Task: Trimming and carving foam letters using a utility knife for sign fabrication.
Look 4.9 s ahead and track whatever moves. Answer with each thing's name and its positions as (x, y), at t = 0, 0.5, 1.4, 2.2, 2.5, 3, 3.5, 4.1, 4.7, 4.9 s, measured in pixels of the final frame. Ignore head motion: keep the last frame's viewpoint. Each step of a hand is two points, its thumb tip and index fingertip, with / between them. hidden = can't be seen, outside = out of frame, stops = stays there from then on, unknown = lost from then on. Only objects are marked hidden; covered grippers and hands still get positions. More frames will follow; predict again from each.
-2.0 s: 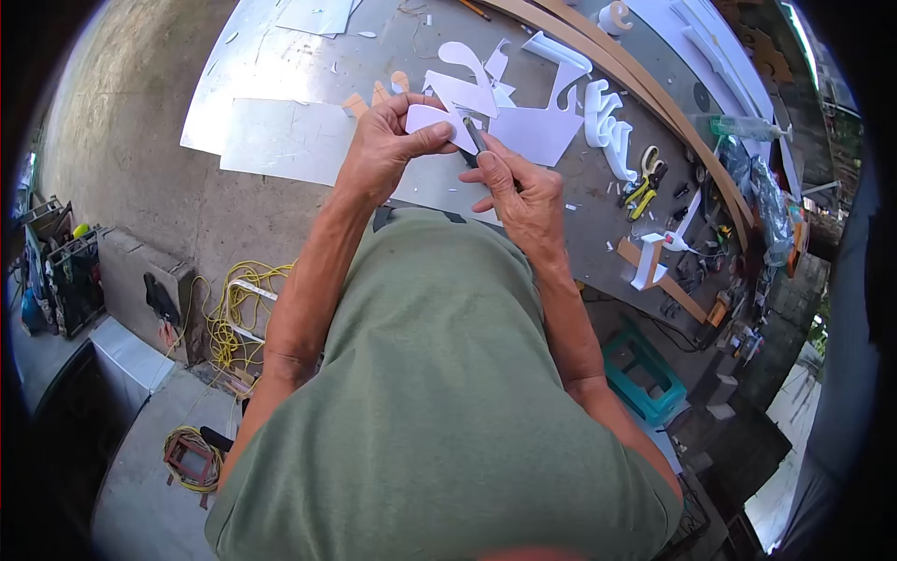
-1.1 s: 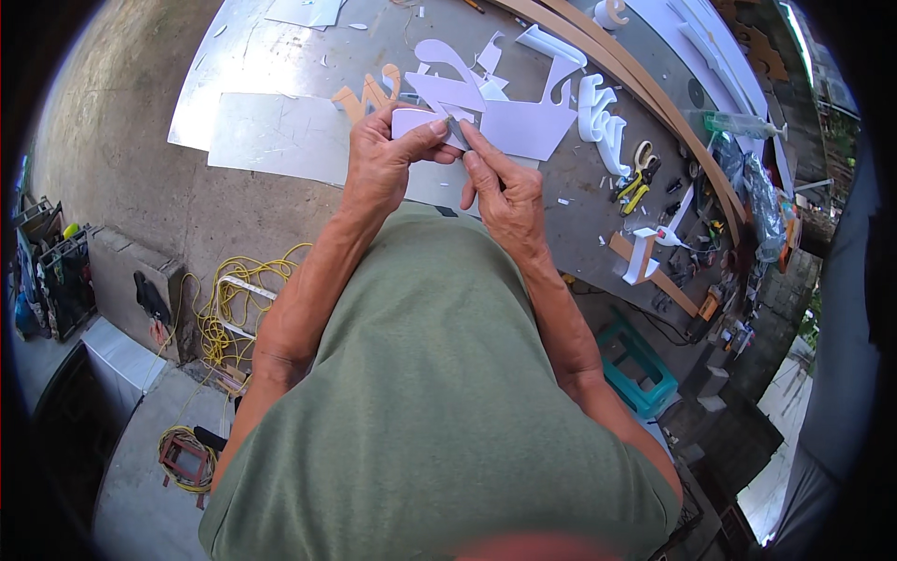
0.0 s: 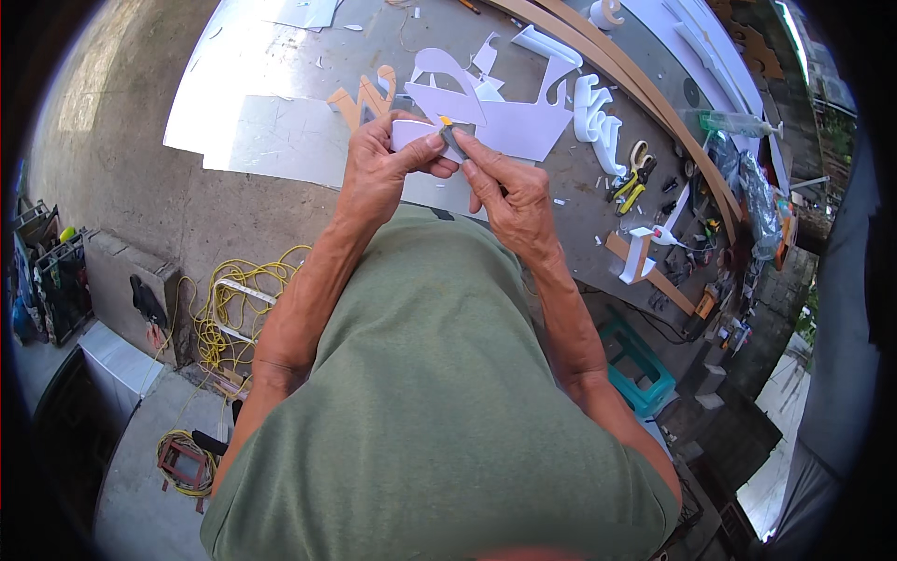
white foam letter W: (440, 105) (430, 90) (428, 102) (416, 93) (431, 98) (433, 99) (428, 89) (482, 123) (457, 149) (452, 152)
dark gray sanding stick: (454, 146) (456, 127) (481, 120) (487, 153) (489, 125) (477, 129) (479, 150) (532, 154) (527, 141) (510, 150)
left hand: (439, 136)/(438, 128) (435, 122)/(436, 112) (465, 135)/(466, 129) (446, 121)/(448, 114) (461, 135)/(462, 127) (461, 136)/(461, 125) (456, 126)/(457, 117) (445, 114)/(446, 102) (462, 140)/(453, 125) (468, 149)/(459, 133)
right hand: (470, 169)/(461, 136) (464, 158)/(462, 121) (488, 141)/(488, 109) (489, 174)/(492, 139) (497, 146)/(496, 112) (494, 154)/(485, 124) (486, 164)/(484, 137) (520, 130)/(528, 110) (524, 129)/(535, 107) (492, 150)/(500, 122)

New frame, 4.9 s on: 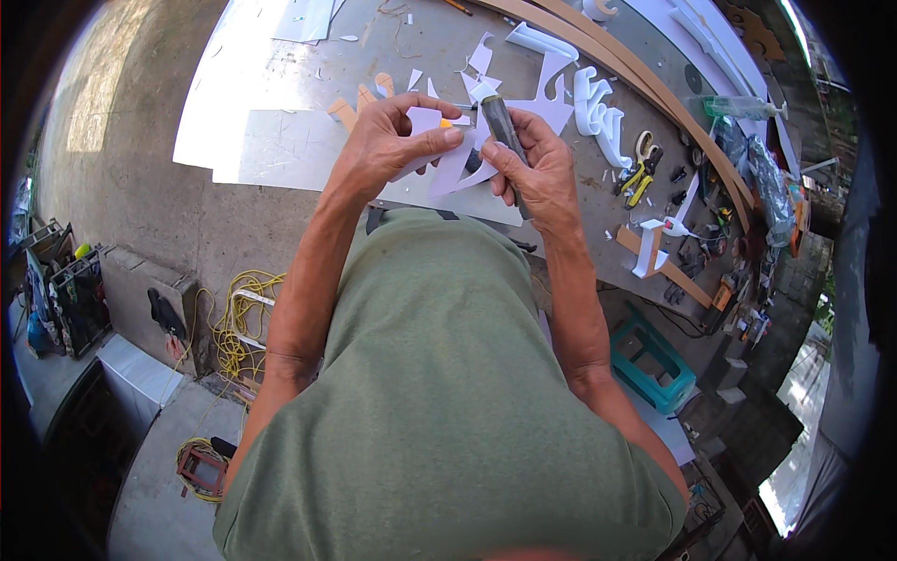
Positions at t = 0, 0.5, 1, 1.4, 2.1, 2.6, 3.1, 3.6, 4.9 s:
white foam letter W: (447, 151) (432, 135) (375, 152) (341, 149) (310, 159) stops
dark gray sanding stick: (507, 146) (484, 158) (510, 157) (533, 178) stops
yellow and black utility knife: (469, 154) (469, 154) (469, 154) (435, 142) (294, 179) (258, 181) (250, 184) (248, 186) (247, 191)
left hand: (461, 147)/(453, 132) (438, 141)/(441, 131) (389, 152)/(384, 146) (346, 155)/(332, 149) (323, 173)/(296, 154) (330, 167)/(311, 152) stops
right hand: (486, 146)/(493, 118) (478, 154)/(485, 131) (508, 167)/(511, 152) (458, 169)/(464, 134) (382, 190)/(385, 172) (367, 187)/(355, 153) stops

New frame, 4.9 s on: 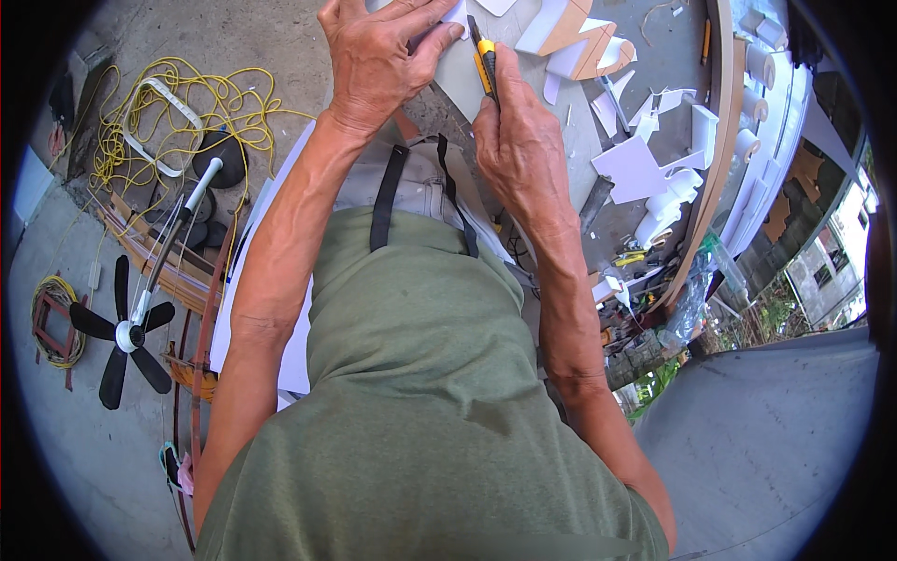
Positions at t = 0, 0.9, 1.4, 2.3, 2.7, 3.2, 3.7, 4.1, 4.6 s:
white foam letter W: (446, 11) (449, 13) (440, 15) (423, 21) (431, 26) stops
yellow and black utility knife: (486, 63) (484, 75) (487, 89) (510, 88) (515, 89) (507, 88) (507, 89) (503, 86) (503, 82)
right hand: (492, 103)/(505, 52) (484, 119)/(500, 64) (481, 134)/(502, 79) (485, 110)/(499, 80) (490, 115)/(512, 76) (482, 116)/(508, 67) (481, 115)/(505, 65) stops

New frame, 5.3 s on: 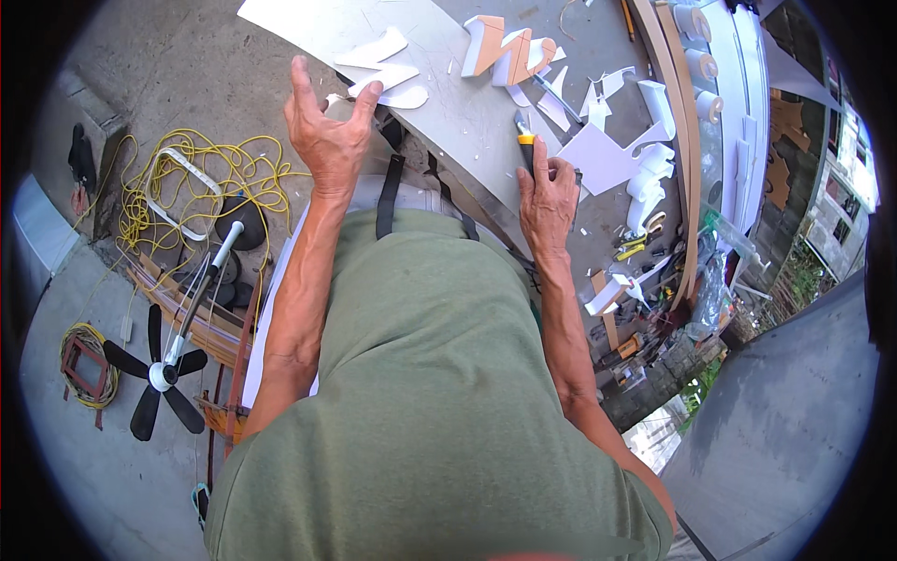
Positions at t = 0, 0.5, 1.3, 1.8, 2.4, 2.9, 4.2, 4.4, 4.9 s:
white foam letter W: (381, 73) (367, 71) (527, 142) (526, 163) (519, 141) (520, 134) (536, 141) (535, 150) (547, 156)
dark gray sanding stick: (577, 180) (577, 198) (669, 278) (666, 330) (656, 297) (635, 307) (699, 313) (690, 319) (691, 302)
yellow and black utility knife: (527, 146) (545, 167) stops
left hand: (382, 85)/(319, 57) (373, 79)/(357, 84) (528, 159)/(520, 137) (535, 179)/(527, 156) (535, 154)/(521, 131) (538, 157)/(525, 133) (541, 138)/(533, 129) (542, 148)/(534, 145) (553, 161)/(550, 155)
right hand: (527, 174)/(545, 141) (563, 198)/(588, 187) (569, 197)/(588, 158) (575, 223)/(582, 182) (561, 226)/(581, 186) (544, 224)/(559, 192) (620, 206)/(591, 175) (621, 201)/(573, 188) (603, 192)/(569, 199)

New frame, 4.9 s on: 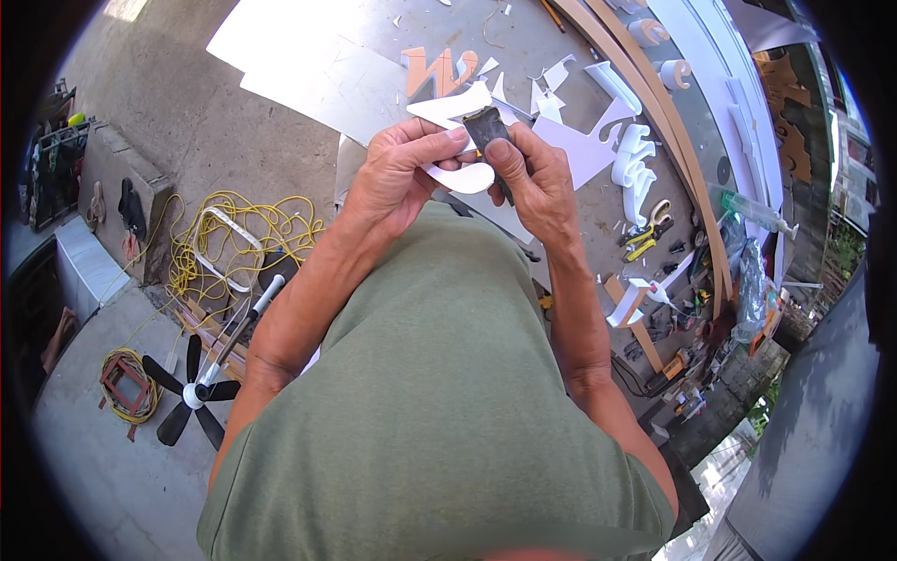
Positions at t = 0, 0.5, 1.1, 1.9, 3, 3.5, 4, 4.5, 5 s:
white foam letter W: (453, 135) (458, 140) (467, 142) (475, 159) (463, 162) (466, 164) (471, 165) (469, 160) (461, 173)
dark gray sanding stick: (493, 147) (512, 155) (533, 161) (510, 152) (527, 170) (521, 180) (511, 182) (522, 139) (522, 133)
left hand: (455, 136)/(460, 135) (463, 142)/(465, 136) (477, 156)/(479, 137) (484, 162)/(493, 161) (471, 164)/(480, 163) (476, 168)/(482, 164) (477, 169)/(482, 165) (466, 124)/(481, 128) (456, 123)/(473, 132)
right hand: (495, 142)/(490, 169) (519, 161)/(511, 181) (536, 167)/(505, 159) (528, 156)/(514, 184) (536, 174)/(521, 197) (530, 183)/(512, 200) (516, 177)/(506, 193) (529, 139)/(519, 164) (517, 133)/(510, 149)

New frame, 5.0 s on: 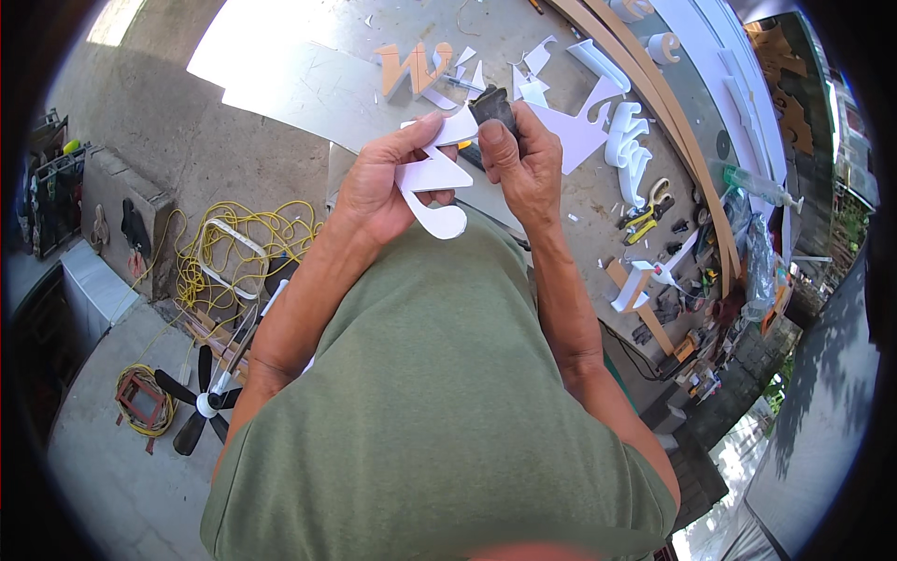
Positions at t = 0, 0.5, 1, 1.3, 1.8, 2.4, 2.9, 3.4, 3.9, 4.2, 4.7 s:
white foam letter W: (437, 168) (466, 184) (465, 175) (460, 194) (451, 201) (476, 197) (485, 179) (495, 178) (497, 165) (499, 167) (504, 175)
dark gray sanding stick: (496, 122) (497, 125) (506, 128) (482, 125) (491, 150) (505, 140) (495, 120) (484, 119) (493, 122) stops
left hand: (427, 119)/(447, 125) (453, 146)/(468, 133) (449, 132)/(467, 122) (455, 138)/(471, 137) (460, 149)/(464, 150) (460, 147)/(467, 145) (463, 133)/(466, 131) (470, 130)/(474, 127) (478, 117)/(476, 122) (480, 117)/(477, 122) (491, 125)/(488, 130)
right hand: (488, 123)/(486, 140) (505, 123)/(487, 128) (520, 126)/(497, 134) (500, 124)/(489, 150) (494, 158)/(494, 178) (525, 137)/(510, 126) (499, 139)/(500, 95) (495, 153)/(491, 103) (505, 157)/(501, 103) (517, 157)/(498, 106) (507, 158)/(502, 109)

